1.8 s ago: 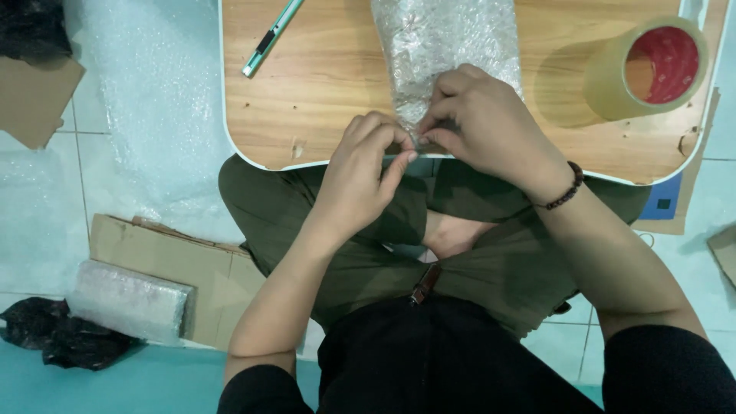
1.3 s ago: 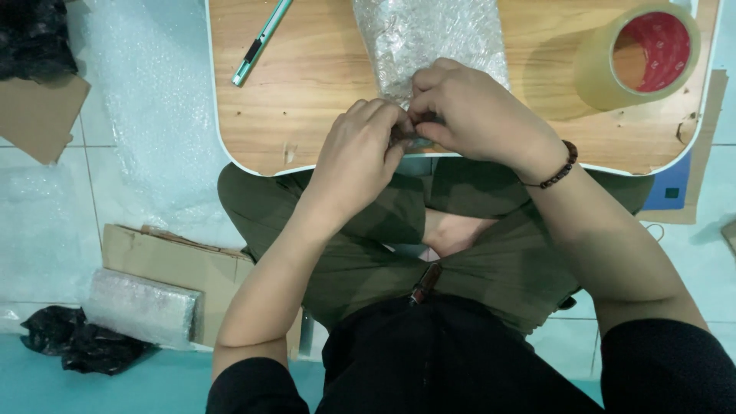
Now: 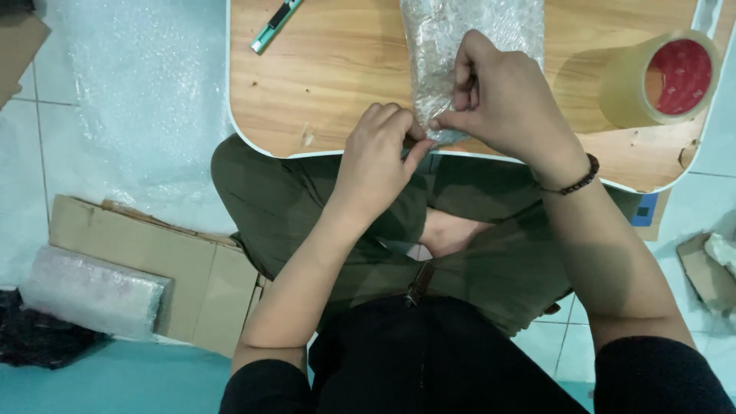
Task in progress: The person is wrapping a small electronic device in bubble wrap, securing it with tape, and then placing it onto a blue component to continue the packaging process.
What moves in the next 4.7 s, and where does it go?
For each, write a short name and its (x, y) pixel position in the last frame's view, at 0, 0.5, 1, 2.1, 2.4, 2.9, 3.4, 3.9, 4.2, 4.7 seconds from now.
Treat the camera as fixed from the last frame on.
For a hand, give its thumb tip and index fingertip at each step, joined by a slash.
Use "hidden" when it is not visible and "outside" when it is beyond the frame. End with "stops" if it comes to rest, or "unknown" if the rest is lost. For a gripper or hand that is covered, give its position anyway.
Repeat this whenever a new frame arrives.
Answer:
bubble-wrapped flat package: (474, 40) (480, 33) (472, 23) (467, 52) (467, 44) (529, 94) (488, 98) (478, 88) (487, 88) (487, 106)
left hand: (426, 146)/(414, 139) (440, 157)/(432, 105) (455, 121)/(439, 104) (423, 64)/outside (416, 47)/outside (378, 114)/(374, 81) (423, 134)/(411, 102) (411, 72)/(367, 14) (391, 80)/(369, 15) (394, 114)/(362, 63)
right hand: (443, 124)/(463, 84) (481, 117)/(489, 82) (499, 129)/(515, 111) (503, 60)/outside (516, 45)/outside (704, 147)/(689, 113) (543, 141)/(566, 114) (513, 105)/(569, 44) (561, 102)/(624, 45) (578, 91)/(632, 48)

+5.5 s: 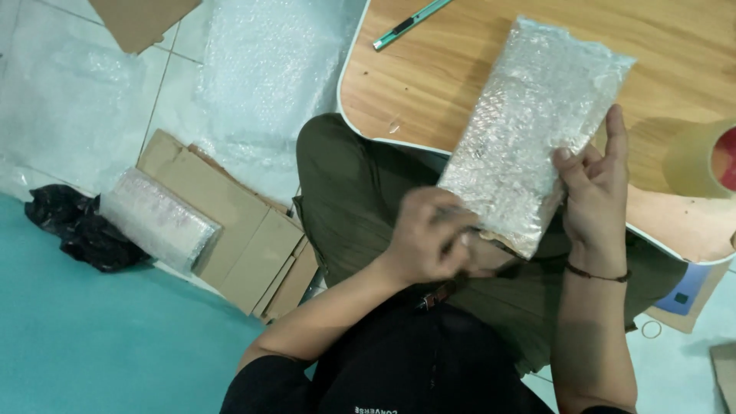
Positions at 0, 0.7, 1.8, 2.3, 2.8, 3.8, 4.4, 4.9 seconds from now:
bubble-wrapped flat package: (535, 136) (306, 157) (146, 226) (150, 226) (143, 227) (169, 217) (161, 188) (196, 162)
bubble-wrapped flat package: (161, 219) (161, 219) (161, 219) (161, 219) (161, 219) (189, 263) (182, 232) (130, 153)
left hand: (462, 237)/(473, 216) (274, 172)/(255, 141) (120, 238)/(97, 250) (218, 202)/(196, 193) (200, 213)/(159, 202) (175, 231)/(175, 245) (173, 208)/(123, 220) (220, 177)/(138, 182)
right hand: (562, 156)/(612, 112) (393, 167)/(391, 127) (407, 215)/(403, 209) (523, 238)/(516, 228) (512, 237)/(510, 230) stops

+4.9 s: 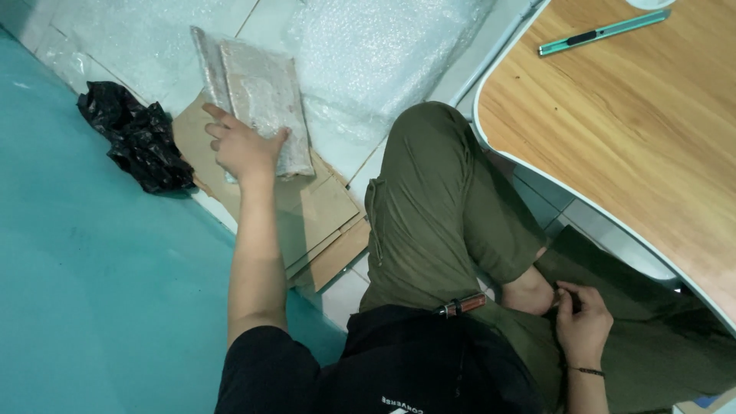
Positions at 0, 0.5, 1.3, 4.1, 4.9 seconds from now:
bubble-wrapped flat package: (265, 106) (221, 74) outside outside outside
bubble-wrapped flat package: (214, 80) (163, 75) (223, 59) (234, 16) (234, 16)
left hand: (283, 128)/(202, 109) (225, 97)/(190, 110) outside/(263, 31) (334, 122)/(323, 115) (332, 2)/outside
right hand: (565, 296)/(563, 288) (563, 297)/(562, 290) (562, 299)/(561, 292) (617, 395)/(609, 400) (684, 402)/(666, 384)

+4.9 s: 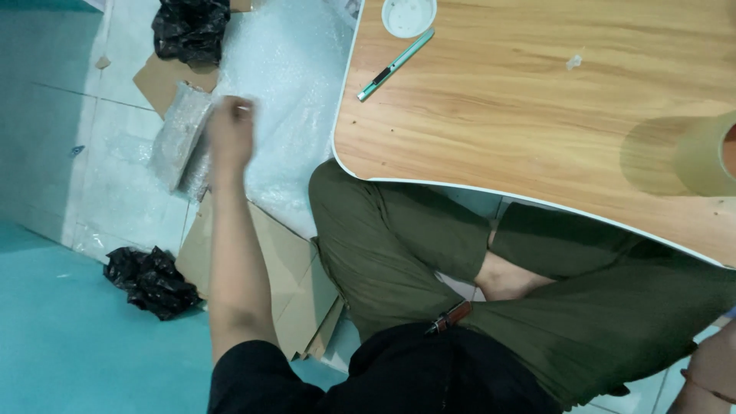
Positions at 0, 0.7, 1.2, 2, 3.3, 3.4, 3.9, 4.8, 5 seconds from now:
bubble wrap sheet: (287, 103) (281, 91) (188, 52) (496, 101) (564, 104) (565, 106) (563, 105) stops
large clear tape roll with red core: (708, 155) (708, 155) (708, 155) (708, 155) outside (681, 364) (677, 366) hidden hidden
left hand: (261, 115)/(249, 107) (276, 155)/(274, 147) (166, 114)/(188, 115) (593, 5)/(583, 39) (604, 193)/(614, 128) (608, 191)/(615, 126) (609, 189)/(614, 123) (594, 187)/(594, 122) (593, 186)/(594, 121)
right hand: outside/(718, 293) (702, 299)/(706, 299) (692, 322)/(677, 328) (685, 386)/(695, 381) (715, 347)/outside (656, 359)/(663, 367) (648, 365)/(668, 373) outside unknown

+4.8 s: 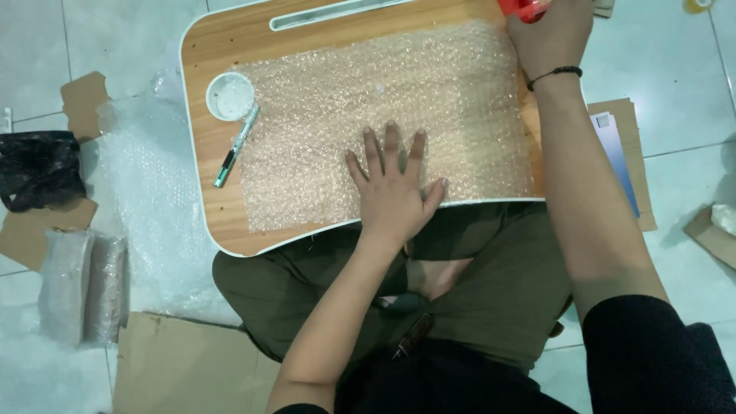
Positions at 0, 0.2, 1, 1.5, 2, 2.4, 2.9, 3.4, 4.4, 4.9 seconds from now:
bubble wrap sheet: (385, 129) (385, 129) (366, 132) (382, 120) (376, 121) stops
teal utility knife: (237, 146) (237, 146) (237, 146) (223, 145) (215, 148) stops
blue plate with black pads: (615, 159) (615, 159) (615, 159) (615, 159) (615, 159) (615, 159) (615, 159) (615, 159) (615, 159) (591, 158)
left hand: (443, 180)/(417, 132) (443, 180)/(416, 131) (440, 176)/(407, 126) (228, 172)/(221, 166) (239, 164)/(211, 150) (342, 145)/(310, 109) (340, 144)/(308, 108) (341, 143)/(309, 107) (341, 141)/(309, 106) (334, 143)/(305, 110)

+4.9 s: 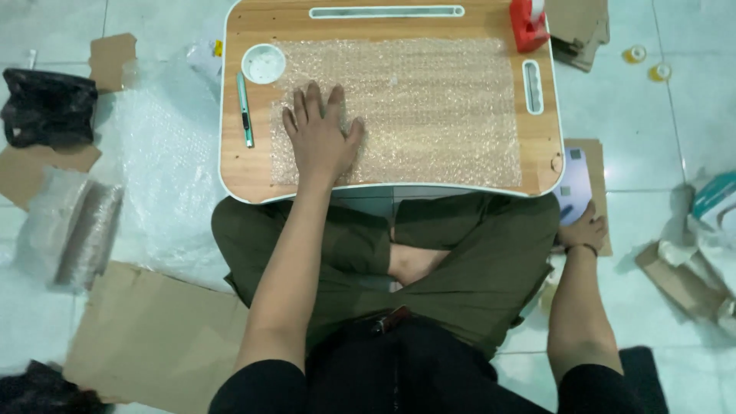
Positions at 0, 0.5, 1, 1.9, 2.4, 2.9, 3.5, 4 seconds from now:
blue plate with black pads: (575, 186) (576, 190) (636, 200) (428, 98) (424, 96) (416, 95) (413, 100) (413, 100)
left hand: (358, 122)/(337, 89) (355, 120)/(332, 85) (356, 118)/(333, 85) (362, 122)/(339, 89) (393, 134)/(384, 102) (381, 132)/(377, 97) (378, 135)/(380, 104) (396, 146)/(385, 108)
right hand: (553, 214)/(596, 201) (555, 227)/(597, 207) (591, 240)/(632, 229) (400, 145)/(464, 116) (394, 141)/(454, 114) (409, 170)/(448, 116) (440, 146)/(466, 120) (465, 138)/(472, 109)

